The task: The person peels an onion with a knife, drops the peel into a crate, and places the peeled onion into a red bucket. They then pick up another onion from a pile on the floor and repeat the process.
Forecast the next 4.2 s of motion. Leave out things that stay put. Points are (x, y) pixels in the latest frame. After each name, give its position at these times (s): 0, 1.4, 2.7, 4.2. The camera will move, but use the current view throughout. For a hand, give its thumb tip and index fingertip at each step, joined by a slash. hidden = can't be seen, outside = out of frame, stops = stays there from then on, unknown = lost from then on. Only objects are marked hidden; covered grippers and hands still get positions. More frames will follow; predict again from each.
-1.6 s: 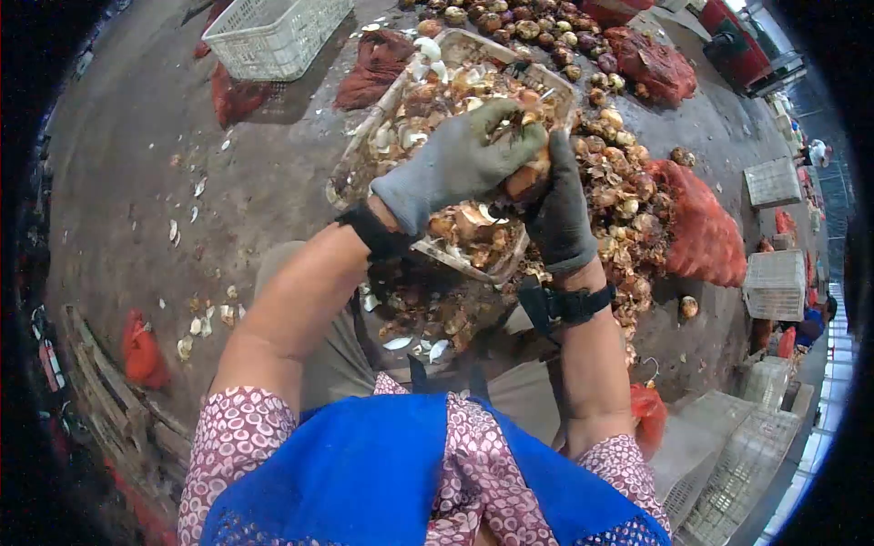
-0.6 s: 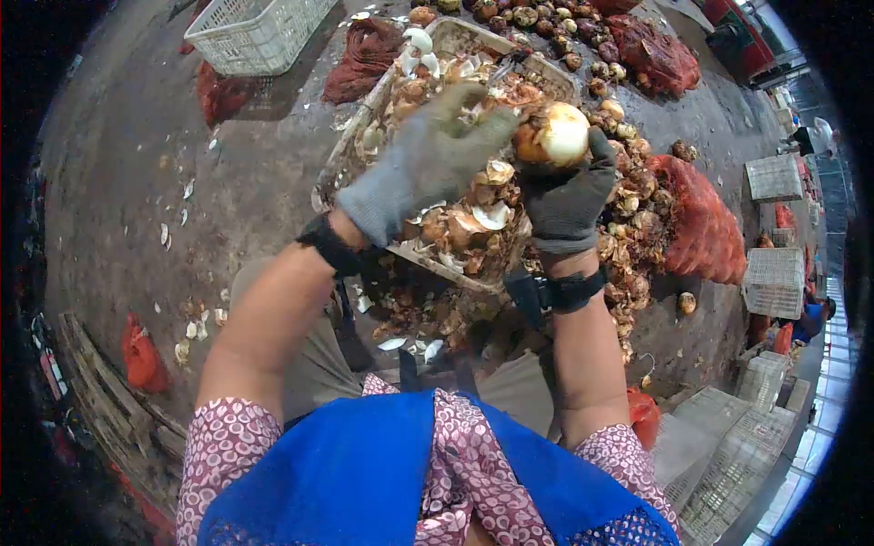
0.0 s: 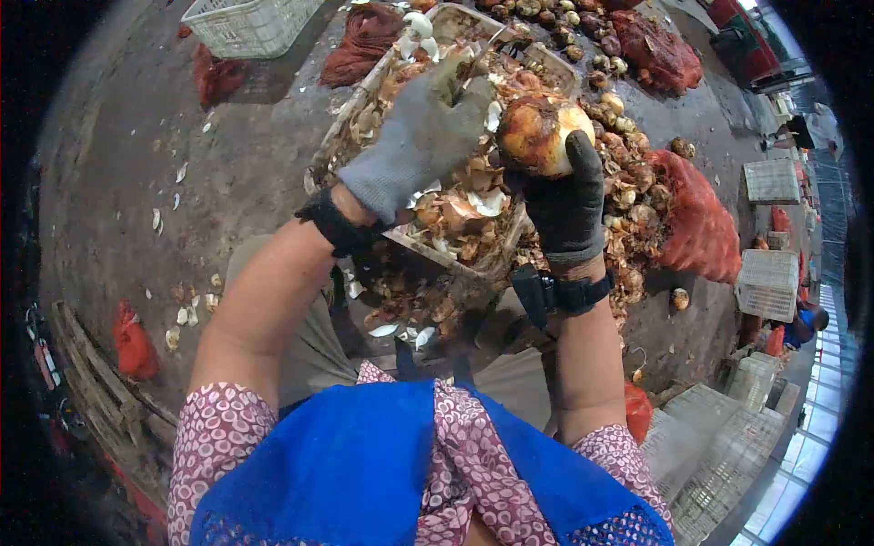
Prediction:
curved peeling knife: (474, 63) (532, 145) (507, 183) (498, 199)
large onion: (545, 135) (579, 154) (548, 204) (530, 235)
left hand: (498, 92)/(488, 76) (494, 140)/(516, 105) (477, 160)/(502, 130) (478, 221)/(493, 204)
right hand: (573, 136)/(535, 108) (615, 164)/(568, 118) (574, 191)/(535, 168) (558, 221)/(525, 195)

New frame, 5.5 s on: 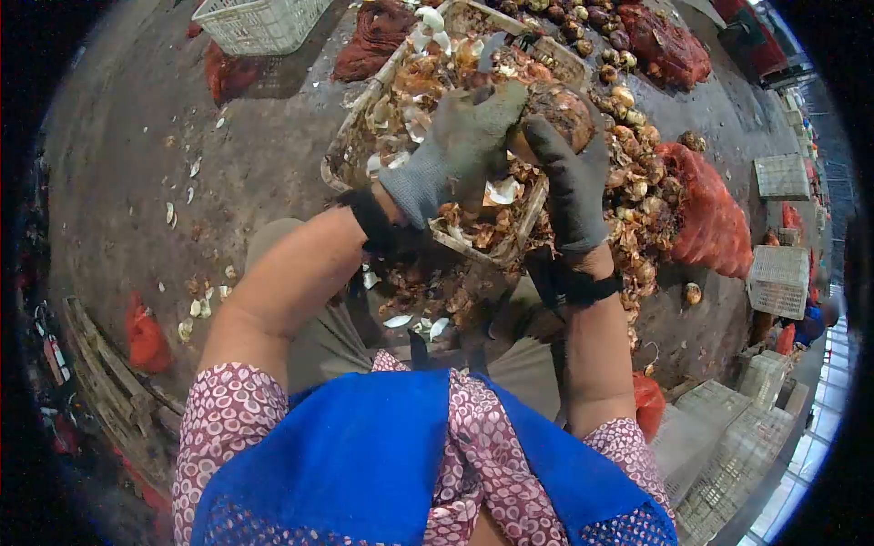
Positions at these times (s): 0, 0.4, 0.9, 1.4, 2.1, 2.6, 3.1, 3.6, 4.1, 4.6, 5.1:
curved peeling knife: (485, 64) (402, 52) (561, 169) (554, 150) (545, 141) (538, 133) (544, 161) (550, 160) (535, 126) (517, 91) (497, 57)
large onion: (553, 123) (598, 136) (585, 153) (576, 153) (577, 140) (566, 138) (575, 155) (570, 161) (559, 161) (526, 176) (558, 173)
left hand: (521, 98)/(530, 114) (452, 64)/(471, 65) (517, 163)/(548, 100) (520, 155)/(544, 105) (528, 138)/(538, 114) (512, 150)/(527, 99) (507, 169)/(536, 109) (514, 167)/(525, 122) (504, 153)/(519, 122) (486, 157)/(503, 127) (508, 116)/(507, 90)
right hand: (544, 117)/(559, 90) (656, 136)/(587, 102) (611, 174)/(583, 119) (552, 161)/(571, 128) (611, 138)/(580, 115) (539, 151)/(568, 102) (596, 161)/(567, 122) (564, 167)/(563, 122) (588, 166)/(545, 129) (577, 164)/(504, 142) (593, 159)/(542, 140)

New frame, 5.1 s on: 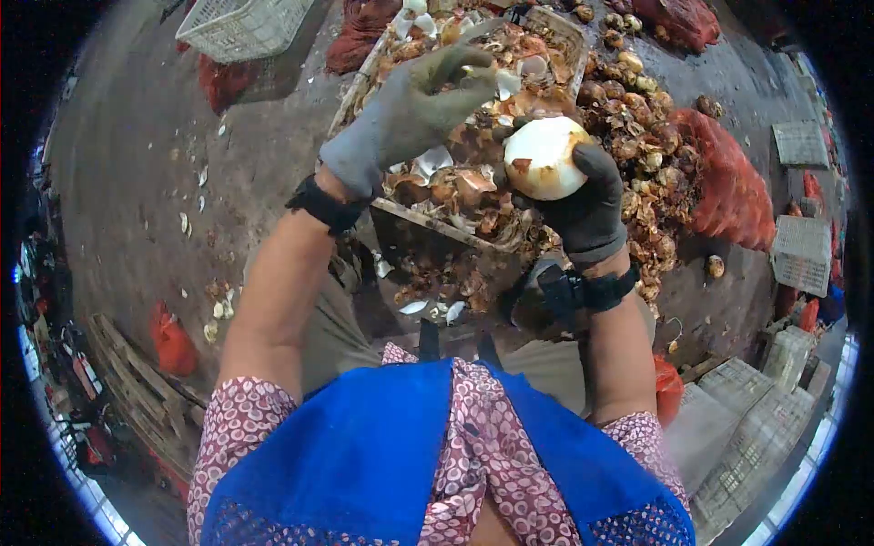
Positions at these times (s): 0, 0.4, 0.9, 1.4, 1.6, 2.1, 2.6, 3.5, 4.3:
curved peeling knife: (467, 37) (495, 88) (522, 150) (534, 141) (520, 132) (519, 131) (530, 112) (487, 48) (501, 44)
large onion: (548, 157) (523, 108) (556, 138) (584, 130) (581, 132) (570, 137) (537, 150) (564, 116) (516, 96)
left hand: (485, 100)/(485, 71) (535, 114)/(523, 45) (489, 164)/(503, 138) (508, 139)/(520, 98) (490, 133)/(501, 91) (529, 168)/(512, 192) (514, 139)/(539, 105) (501, 80)/(499, 80) (481, 79)/(492, 54)
right hand: (584, 140)/(530, 121) (524, 136)/(529, 94) (542, 165)/(568, 109) (587, 130)/(567, 113) (581, 128)/(562, 113) (553, 161)/(573, 113) (526, 177)/(526, 146) (611, 111)/(557, 85) (525, 101)/(513, 86)

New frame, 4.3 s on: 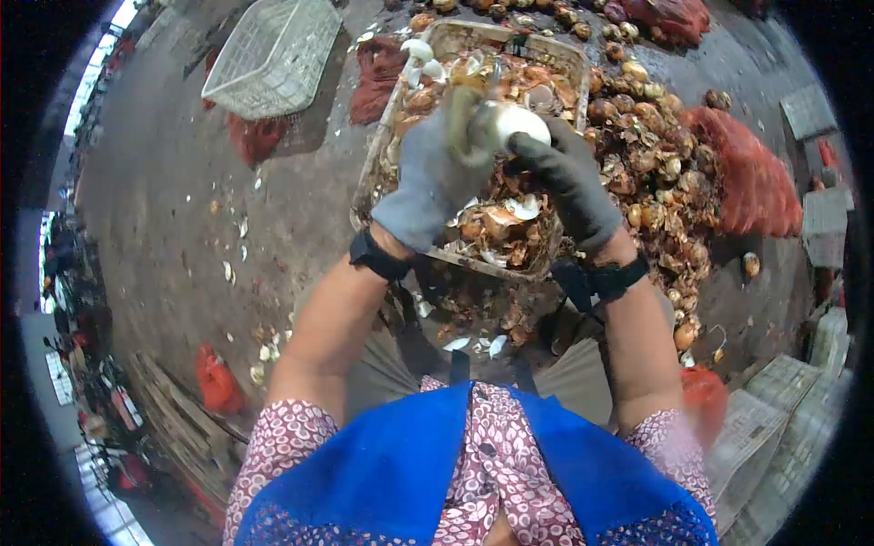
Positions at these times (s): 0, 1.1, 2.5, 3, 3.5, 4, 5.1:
curved peeling knife: (493, 85) (451, 79) (421, 72) (436, 108) (449, 140) (460, 169) (501, 191)
large onion: (516, 131) (556, 136) (537, 144) (533, 165) (598, 145) (710, 431) hidden
left hand: (481, 121)/(487, 95) (469, 111)/(461, 89) (455, 103)/(442, 93) (487, 171)/(509, 128) (436, 135)/(417, 96) (473, 178)/(454, 123) (512, 181)/(507, 138)
right hand: (523, 134)/(514, 121) (580, 136)/(547, 117) (569, 141)/(526, 121) (519, 175)/(520, 143) (654, 147)/(598, 101) (703, 432)/(721, 413) (603, 212)/(599, 209)

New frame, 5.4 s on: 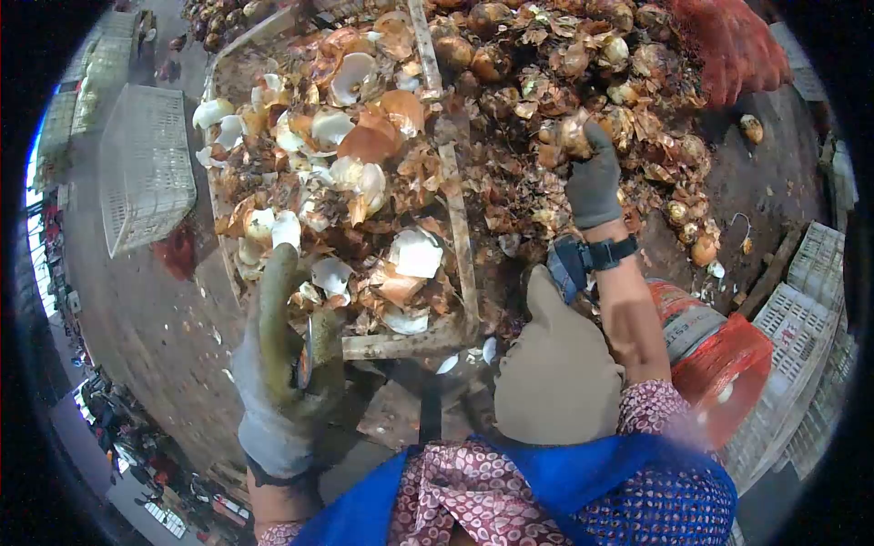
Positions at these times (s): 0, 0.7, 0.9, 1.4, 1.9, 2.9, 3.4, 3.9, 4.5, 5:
curved peeling knife: (305, 355) (354, 334) (361, 338) (218, 283) (257, 300) (312, 322) (281, 310) (321, 335) (223, 349) (194, 349)
small yellow-brown onion: (575, 136) (389, 262) stops
pale yellow onion: hidden (546, 133) (551, 131) (259, 230) stops
orange-skinned onion: hidden hidden hidden (361, 267) (276, 337) (297, 362) (262, 381) (327, 413) (297, 376) (265, 383)
left hand: (306, 310)/(283, 251) (361, 303)/(340, 236) (361, 304)/(344, 232) (317, 362)/(248, 254) (231, 346)/(216, 310) (314, 356)/(290, 294) (291, 332)/(251, 288) (335, 376)/(336, 336) (268, 399)/(263, 337) (254, 402)/(255, 355)
right hand: (586, 128)/(566, 119) (539, 139)/(565, 129) (541, 136)/(561, 128) (408, 360)/(348, 205) (257, 382)/(263, 271) (298, 398)/(260, 301) (249, 424)/(233, 309) (326, 436)/(283, 357) (297, 418)/(271, 301) (280, 426)/(236, 331)

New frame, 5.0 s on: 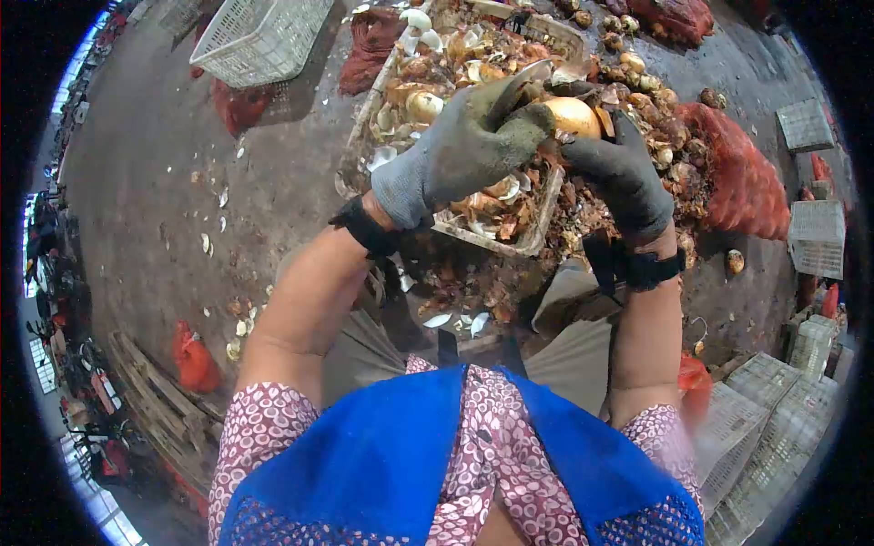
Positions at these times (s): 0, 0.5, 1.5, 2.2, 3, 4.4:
curved peeling knife: (516, 85) (508, 79) (491, 68) (536, 132) (526, 141) (462, 65)
orange-skinned onion: (568, 123) (554, 118) (557, 129) (583, 129) (568, 139) (526, 111)
left hand: (543, 128)/(549, 116) (527, 106)/(528, 97) (534, 92)/(538, 92) (514, 147)/(521, 105) (500, 159)/(496, 142) (499, 101)/(508, 93)
right hand: (565, 142)/(552, 100) (570, 127)/(549, 102) (586, 134)/(573, 123) (593, 124)/(569, 107) (571, 144)/(542, 107) (524, 129)/(519, 104)

